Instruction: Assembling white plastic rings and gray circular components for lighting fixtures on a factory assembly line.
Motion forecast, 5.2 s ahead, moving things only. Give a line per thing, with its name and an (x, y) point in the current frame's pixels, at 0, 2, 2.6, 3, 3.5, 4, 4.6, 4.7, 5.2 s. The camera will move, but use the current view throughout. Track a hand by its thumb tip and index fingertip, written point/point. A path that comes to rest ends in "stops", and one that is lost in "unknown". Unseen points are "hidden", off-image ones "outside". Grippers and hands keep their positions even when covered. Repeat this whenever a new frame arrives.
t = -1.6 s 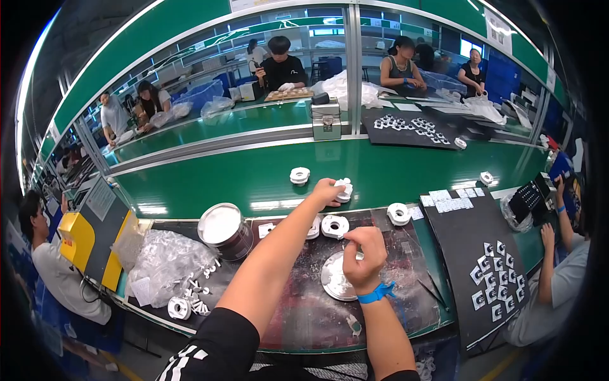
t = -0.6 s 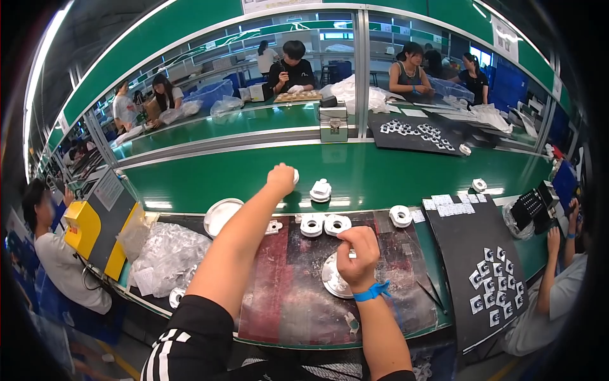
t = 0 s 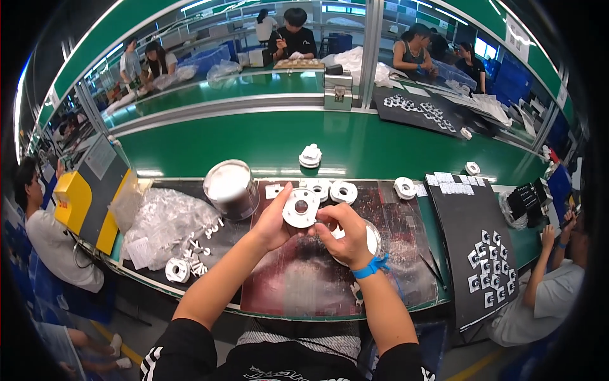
white plastic ring housing: (301, 208) (296, 216) (280, 210) (284, 214) (298, 225) (300, 223) (299, 225) (302, 225) (300, 216)
square plate with dark circular center: hidden (358, 240) (308, 226) (310, 221) (310, 223) (306, 223) (304, 225) (307, 224) (304, 215)
left hand: (285, 184)/(316, 199) (297, 219)/(294, 198) (300, 222)/(283, 196) (300, 220)/(287, 201) (289, 212)/(300, 209) (310, 229)/(305, 208) (303, 220)/(306, 208) (305, 221)/(307, 207) (308, 213)/(303, 202)
right hand: (318, 225)/(323, 215) (362, 250)/(371, 236) (304, 235)/(308, 212) (305, 235)/(316, 205) (314, 234)/(310, 208) (314, 237)/(304, 216) (312, 236)/(312, 211) (312, 235)/(313, 209) (238, 260)/(234, 249)

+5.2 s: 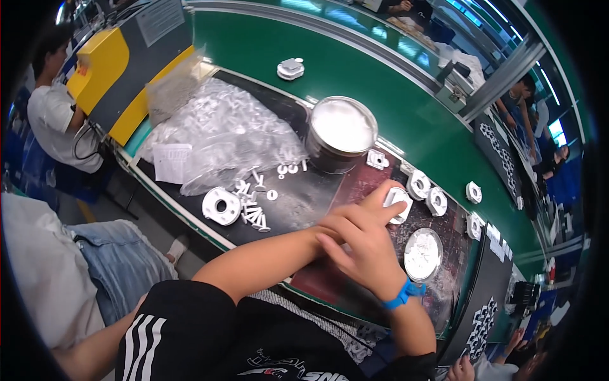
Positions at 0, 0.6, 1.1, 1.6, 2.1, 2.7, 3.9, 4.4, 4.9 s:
white plastic ring housing: (397, 205) (397, 203) (388, 200) (385, 201) (388, 206) (396, 236) stops
square plate with dark circular center: (399, 205) (400, 203) (390, 200) (387, 200) (390, 206) (398, 237) stops
small white plastic pin: hidden hidden (437, 255) (408, 252) (435, 235) (423, 214) stops
left hand: (405, 207)/(403, 191) (407, 206)/(406, 188) (402, 201)/(401, 186) (401, 204)/(400, 189) (405, 209)/(405, 194) (415, 237)/(413, 217) (413, 233)/(409, 218) stops
right hand: (329, 236)/(331, 221) (300, 207)/(300, 202) (441, 262)/(444, 259) (417, 259)/(423, 255) (436, 246)/(444, 232) (427, 219)/(432, 209) (426, 222)/(432, 213) stops

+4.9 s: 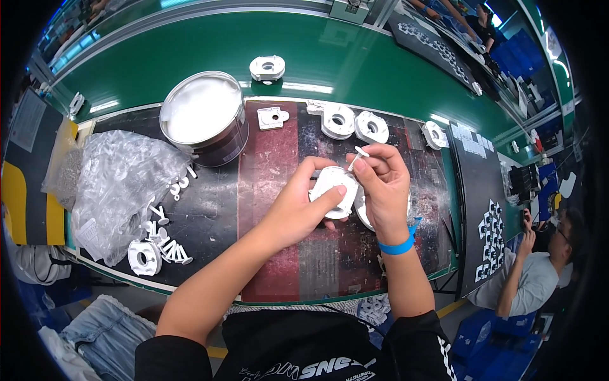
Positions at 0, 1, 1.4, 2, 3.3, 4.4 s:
white plastic ring housing: (334, 191) (333, 192) (328, 185) (324, 67) (312, 63) (312, 63)
white plastic ring housing: (266, 69) (266, 69) (266, 69) (266, 69) (232, 5) (313, 167)
square plate with dark circular center: (336, 191) (335, 191) (330, 184) (325, 64) (316, 56) (316, 56)
small white plastic pin: (359, 155) (347, 171) (341, 166) (329, 54) (325, 43) (325, 43)
left hand: (345, 187)/(336, 170) (344, 187)/(337, 170) (339, 183)/(332, 162) (320, 63)/(301, 55) outside (342, 185)/(338, 155)
right hand: (358, 165)/(364, 149) (361, 178)/(354, 167) (370, 165)/(364, 152) (383, 158)/(381, 148) (387, 162)/(383, 155) (476, 226)/(481, 225)

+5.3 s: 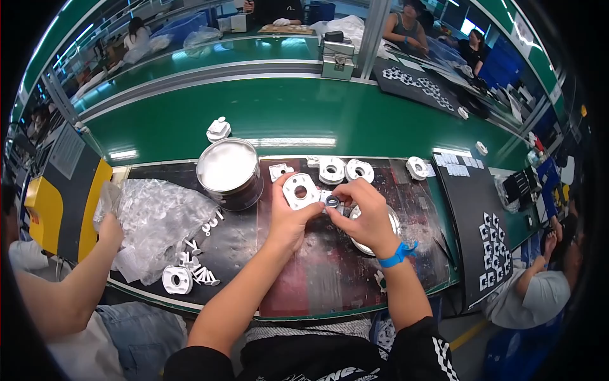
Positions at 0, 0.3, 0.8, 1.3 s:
white plastic ring housing: (301, 191) (302, 195) (308, 196) (325, 208)
left hand: (322, 204)/(294, 175) (322, 206)/(297, 179) (326, 207)/(303, 180) (319, 196)/(325, 181)
right hand: (332, 213)/(337, 195) (332, 219)/(340, 184) (339, 216)/(351, 179) (340, 219)/(335, 199)

